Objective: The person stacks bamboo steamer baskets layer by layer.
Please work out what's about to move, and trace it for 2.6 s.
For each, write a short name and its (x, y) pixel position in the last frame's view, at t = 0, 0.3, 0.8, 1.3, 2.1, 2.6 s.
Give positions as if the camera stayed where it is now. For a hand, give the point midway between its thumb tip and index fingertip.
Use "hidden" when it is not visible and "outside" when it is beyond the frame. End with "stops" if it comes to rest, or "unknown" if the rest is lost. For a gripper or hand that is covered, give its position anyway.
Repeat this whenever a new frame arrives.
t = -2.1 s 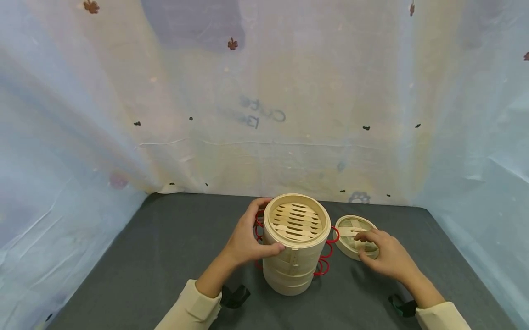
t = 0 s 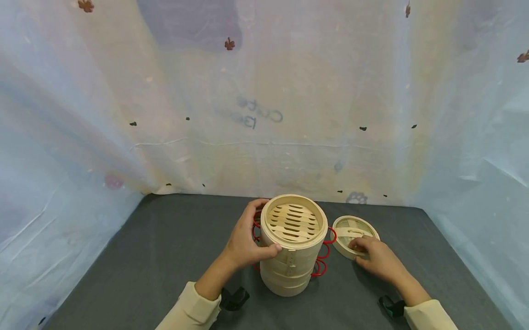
woven bamboo steamer lid: (355, 237) (356, 237) (356, 236) (356, 236) (355, 228) (355, 219)
right hand: (350, 255) (350, 254) (349, 254) (349, 252) (351, 240) (353, 233)

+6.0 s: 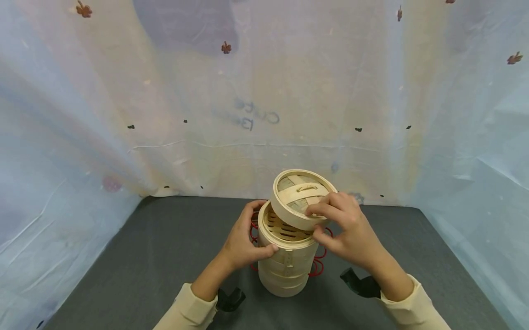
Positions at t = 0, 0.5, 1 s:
woven bamboo steamer lid: (303, 197) (294, 205) (293, 211)
right hand: (310, 223) (302, 233) (301, 236)

